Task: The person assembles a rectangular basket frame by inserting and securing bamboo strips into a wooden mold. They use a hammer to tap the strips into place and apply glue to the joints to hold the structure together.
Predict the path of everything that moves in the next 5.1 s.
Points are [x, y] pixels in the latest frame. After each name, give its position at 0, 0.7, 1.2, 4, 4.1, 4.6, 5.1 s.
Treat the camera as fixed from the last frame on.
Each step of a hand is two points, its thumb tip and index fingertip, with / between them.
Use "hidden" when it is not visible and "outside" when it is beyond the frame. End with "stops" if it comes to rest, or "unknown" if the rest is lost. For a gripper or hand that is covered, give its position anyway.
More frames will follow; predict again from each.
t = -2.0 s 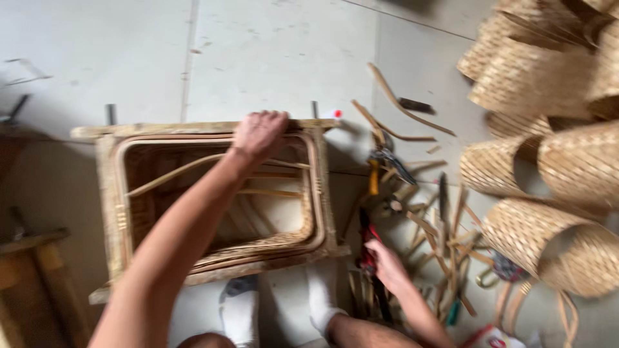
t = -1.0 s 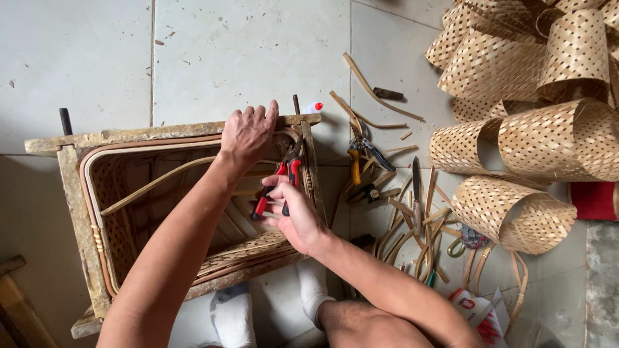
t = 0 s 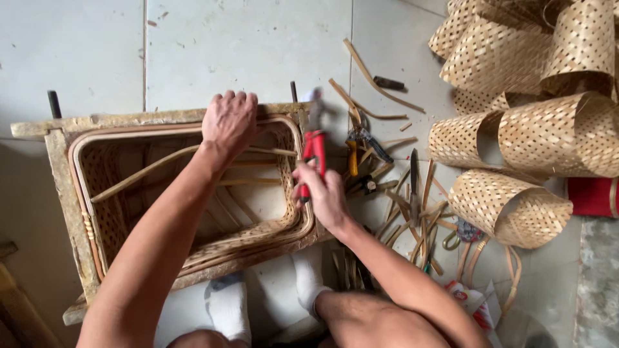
wooden mold with woven basket: [184, 198] [201, 195] [214, 201] [178, 194] [187, 185] stops
red-handled pliers: [313, 145] [356, 228] [339, 219] stops
long bamboo strip: [375, 86] [375, 86] [373, 98] [191, 171] stops
long bamboo strip: hidden hidden hidden hidden [408, 204] [164, 182] [186, 198]
left hand: [265, 124]/[248, 108] [194, 148]/[170, 111] [107, 237]/[64, 226] [103, 252]/[68, 247] [108, 249]/[71, 245] [102, 254]/[64, 250] [101, 252]/[60, 247]
right hand: [299, 170]/[294, 184] [352, 240]/[362, 240] [346, 77]/[354, 73] [362, 178]/[356, 171] [374, 179]/[369, 171] [59, 208]/[2, 193] [91, 225]/[59, 221]

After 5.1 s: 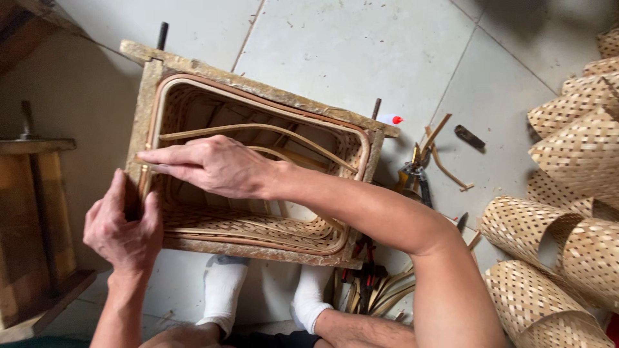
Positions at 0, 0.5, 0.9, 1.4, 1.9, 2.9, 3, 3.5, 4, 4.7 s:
wooden mold with woven basket: [253, 166] [265, 167] [259, 161] [250, 180] [246, 187] [258, 171] [252, 178] [260, 189] [255, 189] [252, 192]
knife with wooden handle: [459, 227] [459, 227] [459, 227] [459, 227] [459, 227] [453, 243] [450, 243] [447, 193] [416, 129] [386, 82]
long bamboo strip: [247, 179] [241, 187] [244, 182] [267, 180] [273, 182] stops
left hand: [150, 194]/[120, 176] [152, 190]/[149, 170] [150, 188]/[147, 169] [177, 202]/[128, 163] [321, 135]/[287, 103] [292, 131]/[282, 76] [297, 141]/[288, 77] [298, 134]/[269, 96] [277, 134]/[282, 118] [297, 141]/[262, 109]
right hand: [163, 174]/[137, 158] [168, 188]/[157, 178] [183, 188]/[199, 178] [298, 188]/[294, 167] [394, 199]/[397, 182] [441, 245]/[444, 242] [437, 244]/[447, 246] [439, 204]/[435, 188] [351, 122]/[361, 130] [344, 102]/[356, 101]

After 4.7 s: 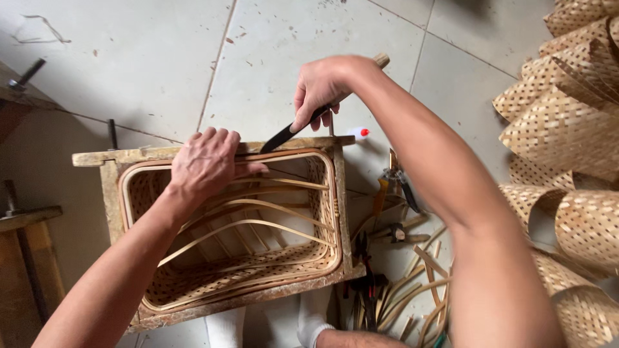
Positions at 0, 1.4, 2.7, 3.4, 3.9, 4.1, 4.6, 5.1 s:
wooden mold with woven basket: [230, 230] [239, 214] [217, 218] [221, 218] [219, 213] [239, 214] [220, 193] [212, 193]
knife with wooden handle: [324, 108] [424, 279] stops
short curved bamboo strip: hidden [409, 169] [321, 208] [320, 207] [307, 206] [305, 205] [307, 194] [307, 194]
left hand: [264, 173]/[228, 148] [256, 167]/[222, 148] [261, 295]/[262, 266] [285, 152]/[256, 133] [252, 155]/[289, 131] [256, 158]/[293, 132] [201, 285]/[203, 247] [207, 272]/[205, 241]
right hand: [298, 130]/[310, 125] [407, 182]/[412, 174] [321, 167]/[319, 146] [305, 164]/[305, 145] [286, 160]/[282, 146] [297, 189]/[296, 173] [374, 270]/[377, 268] [385, 289]/[388, 295]

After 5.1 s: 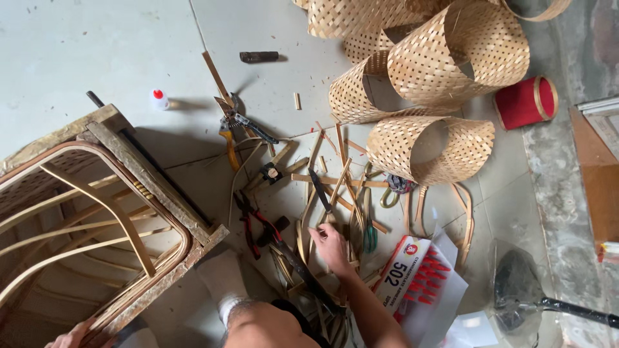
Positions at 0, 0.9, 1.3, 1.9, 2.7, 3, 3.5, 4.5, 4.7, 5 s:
wooden mold with woven basket: [73, 246] [11, 283] [20, 275] outside outside [36, 259] [25, 275] [40, 269] [34, 279] [30, 274]
short bent bamboo strip: hidden [91, 208] [75, 223] [78, 225] [73, 237] [52, 219] stops
wide bent bamboo strip: hidden hidden hidden hidden hidden hidden [325, 213] [37, 250] [48, 259] [52, 263]
left hand: [119, 322]/[96, 296] [123, 329]/[98, 301] [122, 326]/[101, 300] [9, 241]/outside outside [19, 293]/outside [109, 341]/[87, 315] [27, 318]/[47, 296] outside outside
right hand: [311, 229]/[319, 232] [67, 167]/[55, 134] [38, 182]/[28, 155] [35, 193]/[28, 165] [6, 206]/[1, 191] [221, 184]/[215, 175] [314, 193]/[313, 191] outside outside outside

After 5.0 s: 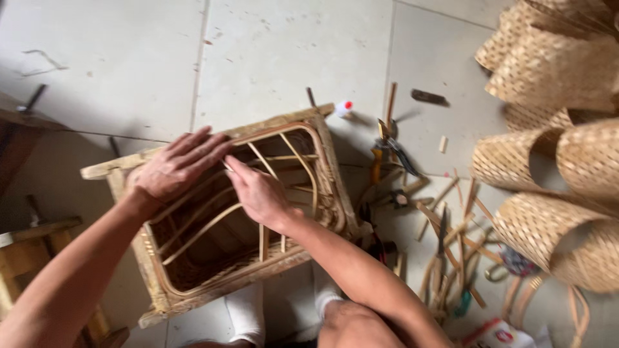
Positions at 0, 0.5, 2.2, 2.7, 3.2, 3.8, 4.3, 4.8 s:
wooden mold with woven basket: [237, 208] [240, 193] [271, 188] [274, 187] [283, 191] [251, 204] [229, 196] [226, 204]
wide bent bamboo strip: [259, 208] [265, 185] stops
short bent bamboo strip: hidden hidden [257, 204] [244, 221] stops
wide bent bamboo strip: hidden hidden hidden hidden [384, 282] [227, 212] [223, 213] [216, 217]
left hand: [204, 166]/[228, 142] [213, 226]/[215, 205] [190, 164]/[218, 142] unknown
right hand: [232, 173]/[227, 157] [415, 227]/[415, 224] [228, 173]/[223, 159] [364, 212]/[357, 202] [379, 282]/[386, 282] [198, 177]/[196, 148] [193, 174]/[188, 152] [182, 179]/[173, 161]

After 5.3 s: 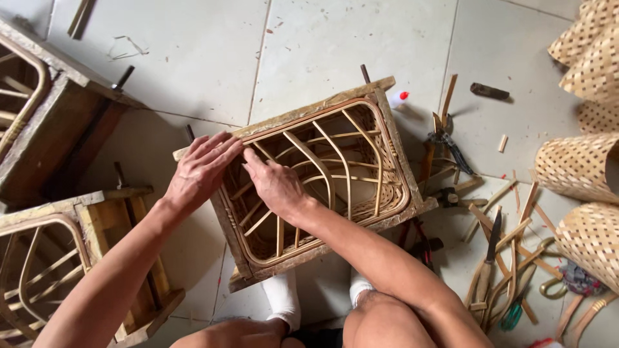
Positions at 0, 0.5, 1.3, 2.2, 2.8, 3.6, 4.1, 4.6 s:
wooden mold with woven basket: [309, 181] [316, 192] [283, 181] [283, 186] [286, 188] [292, 188] [295, 189] [283, 195]
dark hammer: hidden hidden [416, 270] [402, 247] [276, 286] [212, 231] [192, 205] [260, 165]
wide bent bamboo strip: [276, 198] [273, 199] [253, 189] stops
left hand: [221, 165]/[240, 142] [227, 163]/[236, 145] [245, 272]/[269, 249] [247, 275]/[271, 253] [182, 246]/[194, 232] [184, 244]/[202, 232] [184, 239]/[201, 228] [178, 148]/[175, 141]
right hand: [248, 167]/[245, 152] [253, 192]/[257, 169] [408, 274]/[422, 261] [405, 258]/[406, 236] [284, 293]/[269, 269] [220, 246]/[211, 225] [201, 211]/[197, 194] [265, 182]/[261, 176]

